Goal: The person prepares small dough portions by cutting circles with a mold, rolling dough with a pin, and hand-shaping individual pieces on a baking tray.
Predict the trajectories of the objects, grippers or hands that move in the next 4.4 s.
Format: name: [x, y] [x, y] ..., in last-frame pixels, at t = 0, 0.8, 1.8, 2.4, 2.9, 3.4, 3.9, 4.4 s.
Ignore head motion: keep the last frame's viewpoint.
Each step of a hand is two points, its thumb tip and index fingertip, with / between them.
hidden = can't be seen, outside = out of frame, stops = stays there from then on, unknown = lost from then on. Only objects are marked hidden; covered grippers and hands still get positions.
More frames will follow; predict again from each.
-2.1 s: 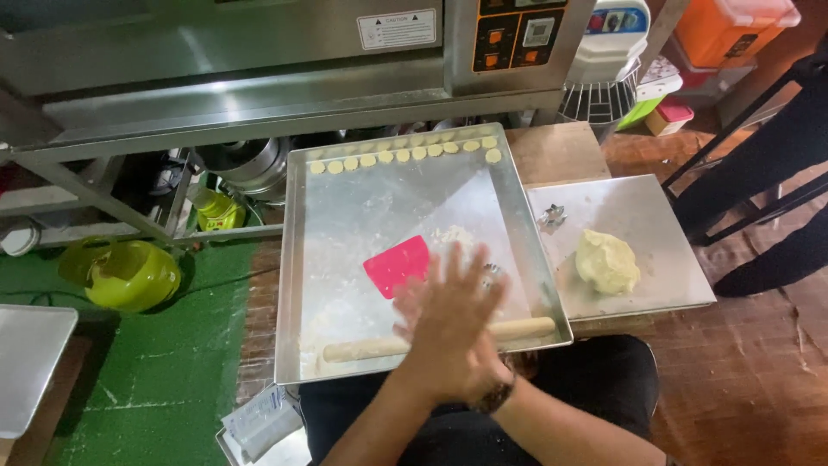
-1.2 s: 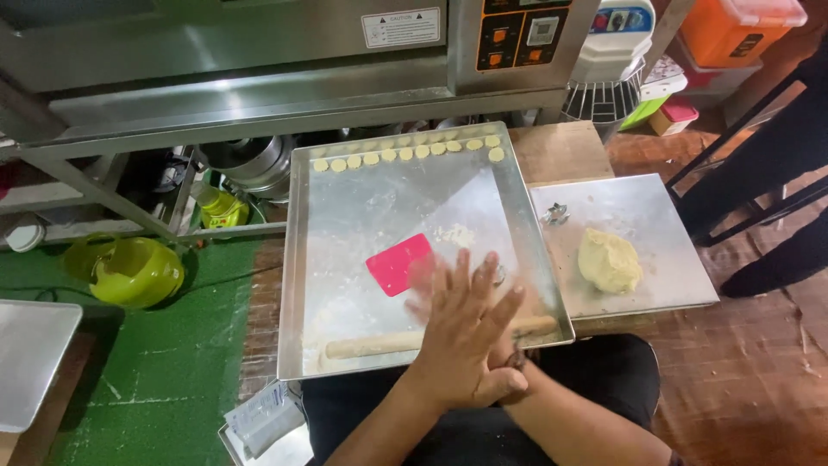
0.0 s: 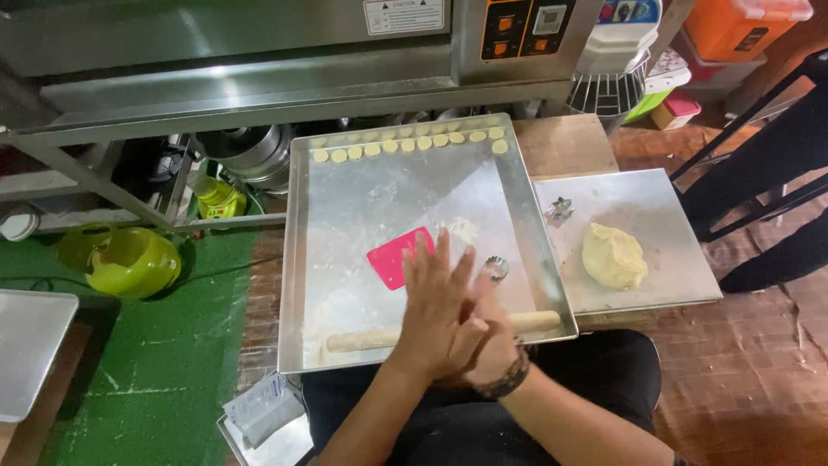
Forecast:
left hand: [485, 326]/[474, 246] [512, 360]/[501, 272] [511, 345]/[497, 262] [494, 314]/[475, 243] [435, 268]/[403, 233] outside/[735, 421] [636, 460]/[654, 404] [433, 334]/[432, 326]

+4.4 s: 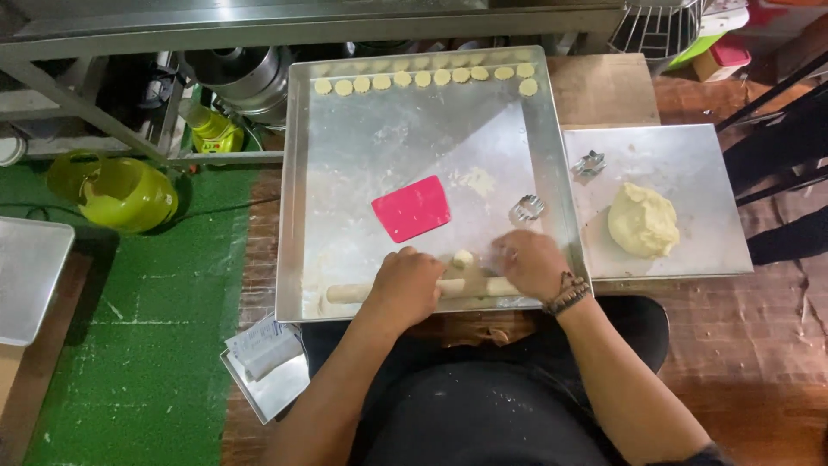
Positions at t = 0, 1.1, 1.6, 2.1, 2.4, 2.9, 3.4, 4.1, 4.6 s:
wooden rolling pin: [448, 287] [454, 262] [454, 264] [455, 265] [454, 252] [453, 240] [454, 252] [454, 267] [456, 279]
left hand: [438, 291]/[438, 283] [442, 275]/[441, 257] [434, 234]/[426, 218] [442, 234]/[425, 212] [441, 213]/[423, 196] [436, 197]/[421, 185] [442, 219]/[427, 199] [447, 245]/[429, 219] [453, 261]/[433, 237]
right hand: [496, 256]/[496, 249] [490, 239]/[500, 243] [487, 239]/[488, 214] [482, 239]/[489, 213] [482, 221]/[490, 197] [478, 203]/[487, 183] [481, 225]/[491, 203] [483, 250]/[491, 224] [484, 269]/[487, 237]

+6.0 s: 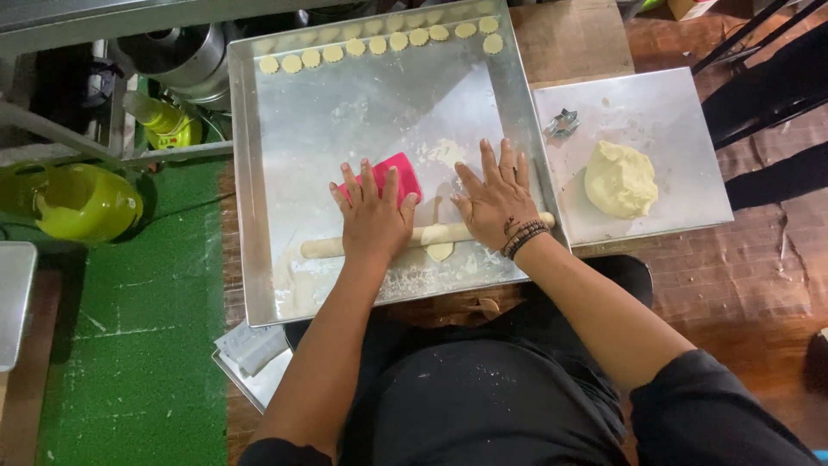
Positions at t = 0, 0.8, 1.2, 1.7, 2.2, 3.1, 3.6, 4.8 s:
wooden rolling pin: [428, 236] [423, 220] [426, 228] [427, 238] [428, 247] [430, 263] [429, 264] [426, 226]
left hand: [411, 193]/[393, 171] [399, 163]/[386, 149] [408, 188]/[393, 170] [412, 210]/[396, 187] [413, 225]/[397, 200] [422, 255]/[401, 228] [420, 252]/[401, 224] [397, 172]/[379, 158]
right hand: [453, 196]/[460, 168] [454, 163]/[464, 147] [456, 188]/[465, 164] [455, 210]/[465, 182] [457, 225]/[464, 197] [459, 258]/[461, 220] [457, 256]/[460, 219] [438, 189]/[450, 172]

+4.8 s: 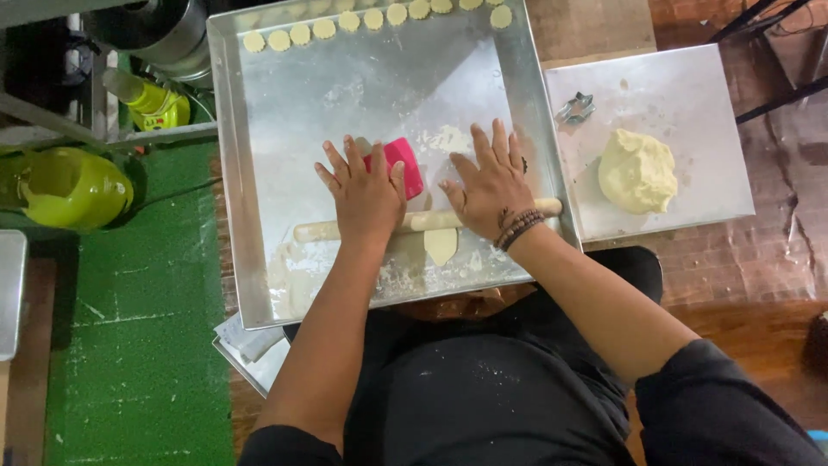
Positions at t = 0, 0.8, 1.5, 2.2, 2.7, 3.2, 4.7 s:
wooden rolling pin: [428, 220] [427, 214] [430, 238] [431, 268] [432, 274] [432, 272] [430, 263]
round fluted metal cutter: [516, 164] [516, 164] [516, 164] [516, 164] [499, 180] [442, 237] [443, 239]
left hand: [398, 163]/[378, 146] [401, 154]/[381, 140] [415, 209]/[392, 184] [418, 265]/[408, 224] [423, 277]/[407, 224] [422, 278]/[403, 225] [421, 268]/[404, 248]
right hand: [442, 181]/[454, 161] [448, 162]/[462, 136] [449, 217]/[460, 180] [489, 205]/[499, 167] [487, 186]/[487, 167] [437, 246]/[434, 215] [471, 266]/[466, 245]

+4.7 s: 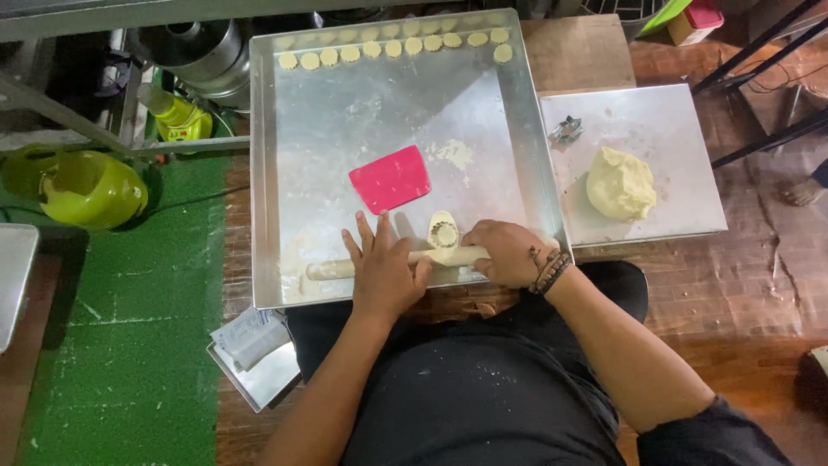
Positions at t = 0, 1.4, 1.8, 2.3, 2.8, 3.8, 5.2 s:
wooden rolling pin: [433, 259] [436, 233] [433, 224] [432, 217] [435, 227] [435, 243] [433, 275]
round fluted metal cutter: [444, 234] [444, 234] [444, 234] [444, 234] [444, 234] [444, 234] [464, 216]
left hand: [426, 259]/[410, 243] [424, 198]/[404, 194] [421, 179]/[402, 177] [422, 166]/[401, 169] [422, 188]/[404, 186] [430, 221]/[412, 200] [416, 245]/[411, 231]
right hand: [471, 264]/[467, 246] [464, 204]/[467, 189] [464, 186]/[469, 177] [463, 177]/[471, 169] [464, 197]/[469, 182] [464, 224]/[468, 202] [455, 228]/[459, 202]

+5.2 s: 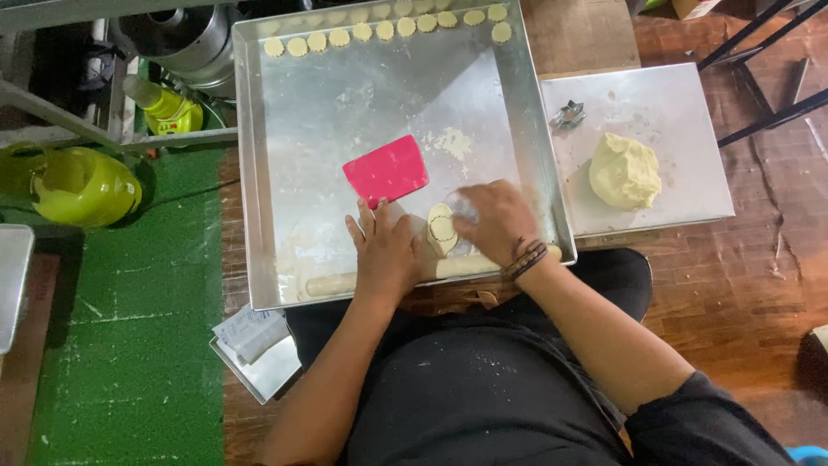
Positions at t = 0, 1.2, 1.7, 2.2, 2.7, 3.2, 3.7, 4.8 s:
round fluted metal cutter: [463, 208] [480, 192] [480, 192] [480, 192] [480, 192] [480, 192] [480, 192] hidden
dough trimmings: hidden hidden [441, 248] [451, 246] [454, 241] [607, 153] [613, 141] hidden
right hand: [454, 221]/[458, 193] [449, 213]/[442, 213] [454, 243]/[449, 244] [460, 233]/[467, 231] [449, 251]/[460, 237] [601, 153]/[606, 143] [618, 151]/[628, 127] [425, 168]/[423, 155]

